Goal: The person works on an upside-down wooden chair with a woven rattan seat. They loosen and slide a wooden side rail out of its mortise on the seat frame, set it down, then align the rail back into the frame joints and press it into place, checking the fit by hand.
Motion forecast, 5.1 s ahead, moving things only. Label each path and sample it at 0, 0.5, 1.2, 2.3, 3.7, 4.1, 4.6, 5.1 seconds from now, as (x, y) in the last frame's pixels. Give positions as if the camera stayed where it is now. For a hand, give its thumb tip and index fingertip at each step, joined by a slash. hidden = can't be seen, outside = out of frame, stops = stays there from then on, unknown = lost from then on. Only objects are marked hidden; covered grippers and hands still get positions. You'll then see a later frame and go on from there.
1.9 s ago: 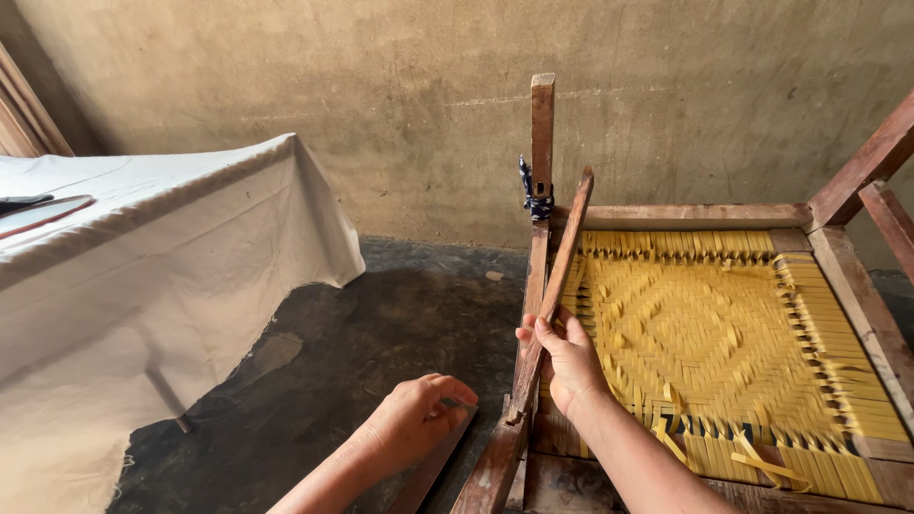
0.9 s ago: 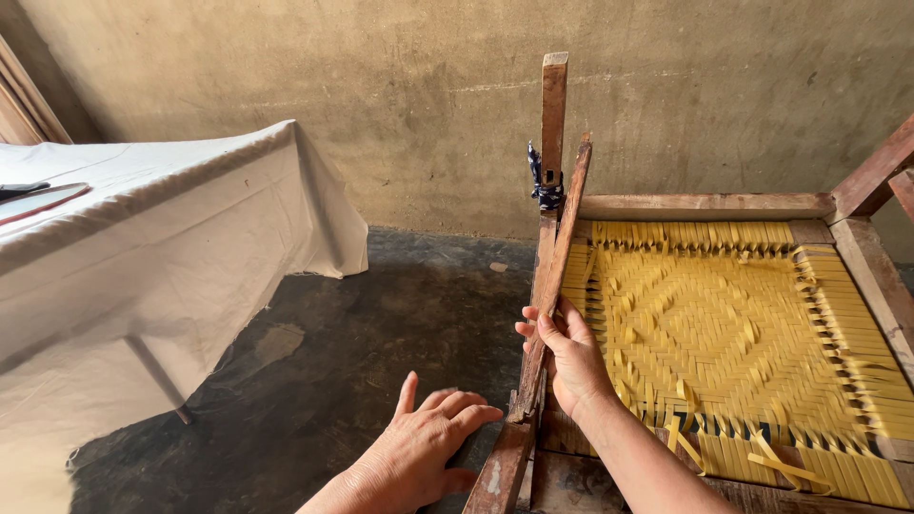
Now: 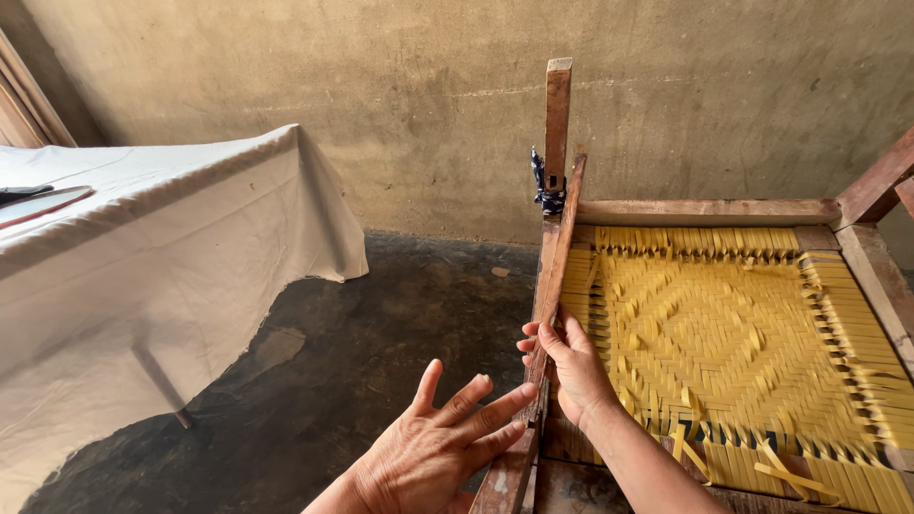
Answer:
long narrow wooden chair rail: (554, 290) (542, 290) (535, 277) (547, 289) (549, 275) (556, 282) (553, 285) (548, 284)
left hand: (498, 501)/(513, 434) outside/(511, 449) outside/(512, 450) (469, 444)/(496, 412) (528, 488)/(495, 428) (541, 508)/(542, 461) (532, 481)/(535, 431) (525, 423)/(513, 330)
right hand: (545, 321)/(537, 306) (532, 325)/(530, 301) (528, 328)/(530, 295) (528, 325)/(525, 320) (519, 328)/(518, 335) (525, 330)/(521, 338) (528, 326)/(520, 337) (526, 315)/(519, 325)

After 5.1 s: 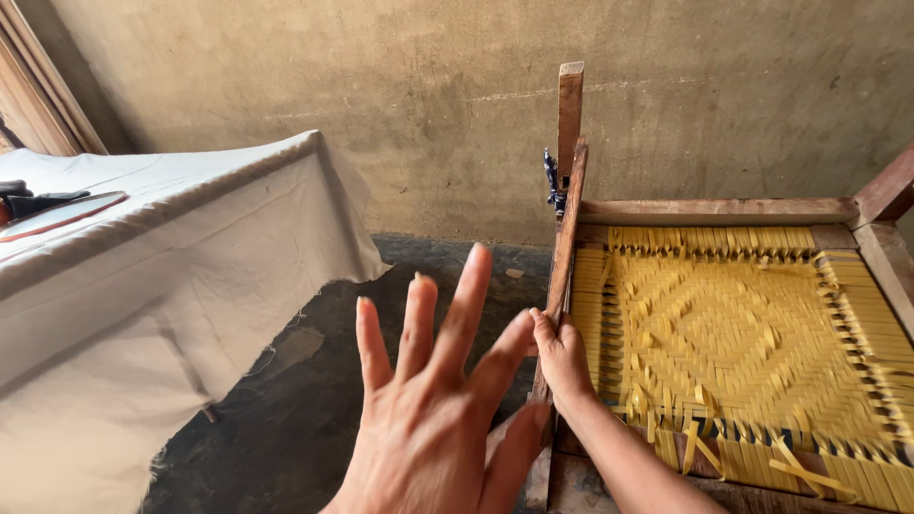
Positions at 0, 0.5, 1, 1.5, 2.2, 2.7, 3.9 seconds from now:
long narrow wooden chair rail: (558, 283) (560, 291) (541, 262) (551, 265) (556, 276) (557, 278) (572, 265)
left hand: (534, 409)/(523, 321) (591, 494)/(600, 438) (577, 441)/(554, 328) (571, 387)/(544, 304) (553, 436)/(550, 378) (548, 436)/(558, 397) outside/(569, 411)
right hand: (537, 313)/(530, 323) (542, 316)/(531, 337) (520, 315)/(522, 325) (533, 307)/(522, 330) (540, 313)/(527, 326) (541, 316)/(526, 328) (552, 300)/(535, 313)

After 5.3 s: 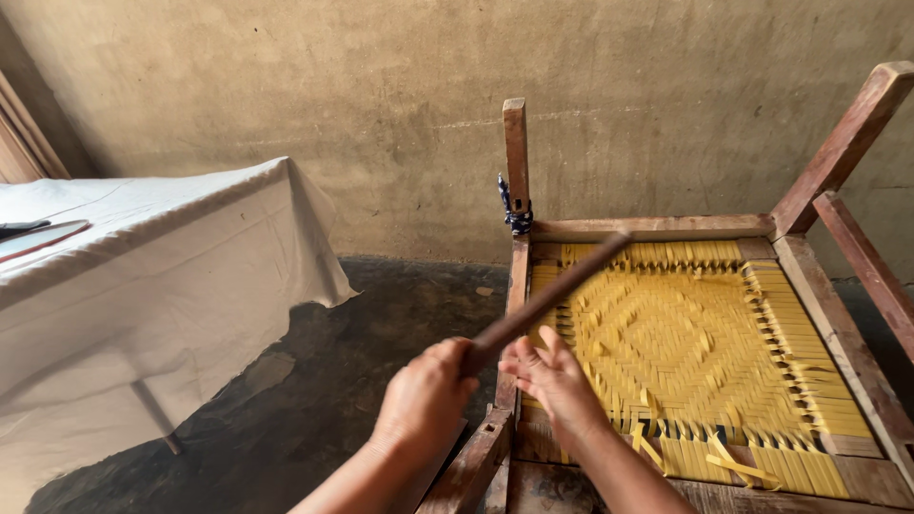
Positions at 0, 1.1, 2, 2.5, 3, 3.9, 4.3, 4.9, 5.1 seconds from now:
long narrow wooden chair rail: (517, 323) (551, 293) (511, 293) (500, 290) (504, 284) (499, 297) (505, 292) (505, 289) (510, 281)
left hand: (470, 383)/(464, 352) (495, 455)/(495, 432) (472, 438)/(476, 417) (481, 447)/(478, 423) (483, 456)/(480, 428) (473, 466)/(477, 428) (483, 452)/(482, 436) (482, 461)/(485, 444) (477, 469)/(480, 450)
right hand: (521, 342)/(523, 327) (534, 314)/(535, 298) (500, 314)/(506, 293) (490, 317)/(502, 288) (488, 321)/(505, 288) (466, 320)/(490, 293) (486, 327)/(522, 275) (487, 328)/(518, 272) (495, 334)/(527, 274)

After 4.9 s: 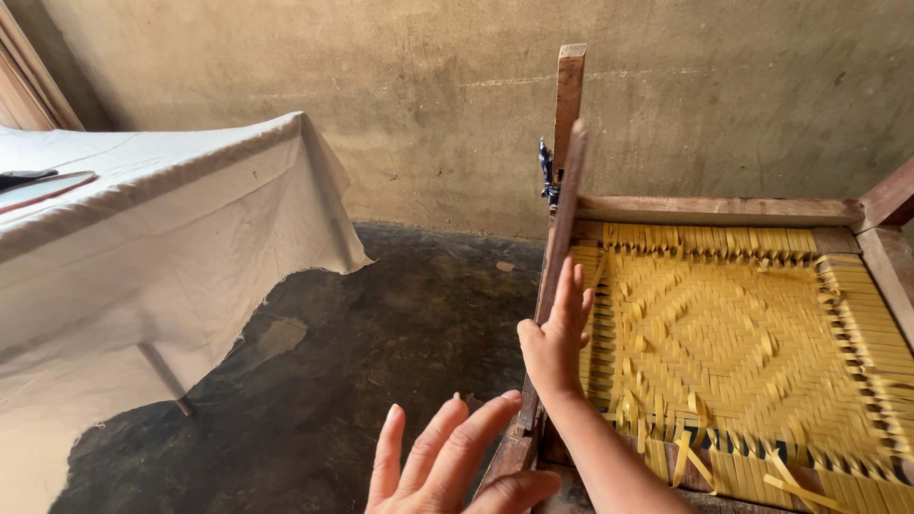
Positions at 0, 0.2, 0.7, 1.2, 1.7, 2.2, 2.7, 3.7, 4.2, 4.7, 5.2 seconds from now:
long narrow wooden chair rail: (553, 278) (562, 270) (565, 283) (551, 273) (555, 270) (560, 270) (559, 265) (544, 285) (542, 278) (553, 271) (569, 265)
left hand: (539, 501)/(541, 478) (533, 510)/(535, 486) outside/(574, 493) (633, 434)/(588, 333) (641, 464)/(601, 369) (639, 495)/(593, 398) (581, 465)/(582, 432) (615, 501)/(585, 441) outside/(595, 439) (643, 474)/(616, 407) (642, 476)/(618, 412)
right hand: (529, 321)/(571, 260) (539, 329)/(585, 264) (543, 325)/(586, 258) (523, 303)/(570, 244) (532, 300)/(575, 250) (536, 313)/(575, 250) (526, 320)/(536, 308) (518, 338)/(516, 335) (517, 284)/(515, 290) (529, 285)/(531, 293) (541, 283)/(545, 290)

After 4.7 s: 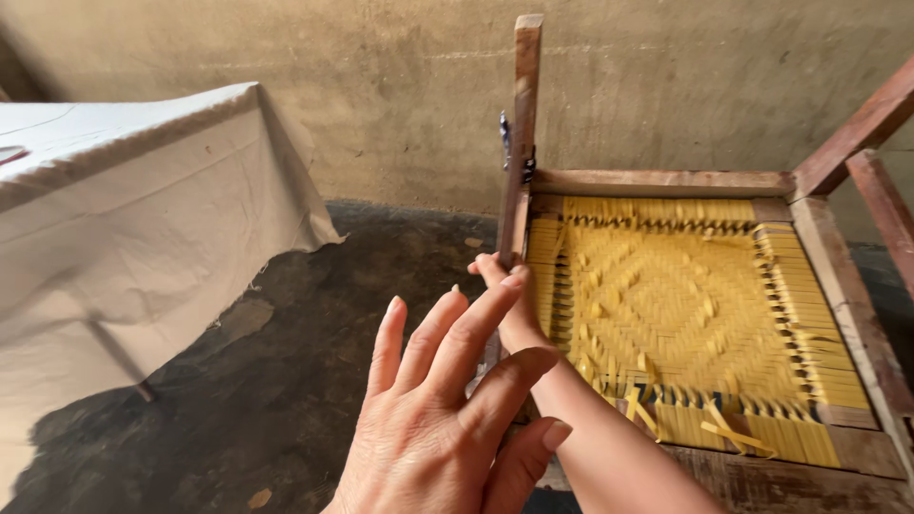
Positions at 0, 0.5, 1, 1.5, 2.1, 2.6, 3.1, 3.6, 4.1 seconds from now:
left hand: (564, 424)/(544, 364) (561, 425)/(544, 369) (571, 454)/(543, 393) (515, 477)/(504, 417) (496, 288)/(480, 272) (500, 290)/(503, 293) (507, 310)/(506, 301) (498, 306)/(498, 308) (507, 310)/(505, 300)
right hand: (482, 257)/(485, 265) (493, 254)/(497, 261) (485, 281)/(486, 291) (475, 313)/(477, 321) (475, 378)/(476, 360) (487, 458)/(491, 361) (487, 442)/(490, 375) (486, 442)/(488, 380) (482, 442)/(491, 388)

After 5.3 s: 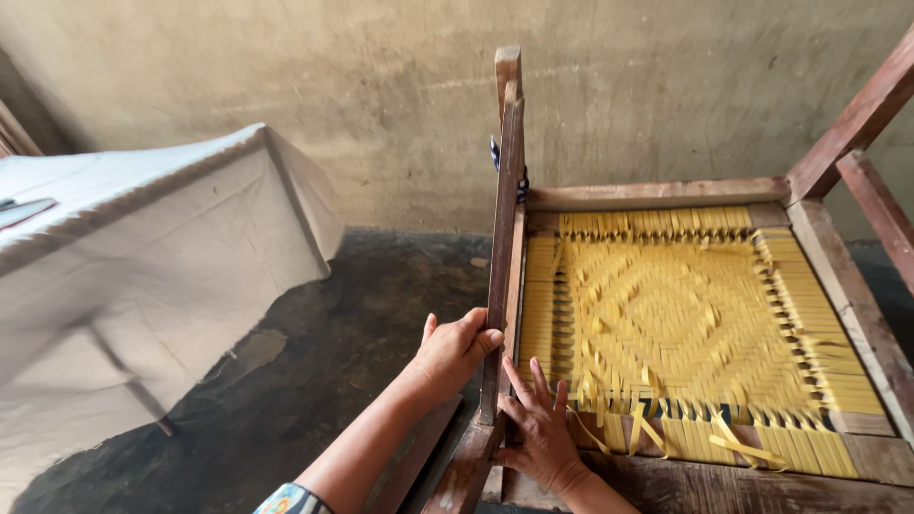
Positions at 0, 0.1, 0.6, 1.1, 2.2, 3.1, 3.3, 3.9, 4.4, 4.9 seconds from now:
long narrow wooden chair rail: (500, 257) (498, 254) (497, 261) (494, 267) (510, 270) (513, 282) (512, 283) (496, 275) (492, 271) (487, 263)
left hand: (497, 333)/(492, 324) (496, 333)/(489, 323) (499, 330)/(486, 318) (475, 391)/(479, 366) (507, 366)/(488, 288) (529, 396)/(509, 336) (516, 425)/(508, 360) (512, 492)/(508, 435) (478, 483)/(493, 432) (482, 486)/(493, 428)
right hand: (488, 459)/(494, 396) (484, 464)/(492, 388) (485, 381)/(487, 360) (477, 380)/(474, 372) (489, 350)/(486, 343) (497, 348)/(493, 340) (505, 350)/(499, 341) (495, 308)/(486, 300) (487, 309)/(483, 292) (481, 312)/(479, 293)

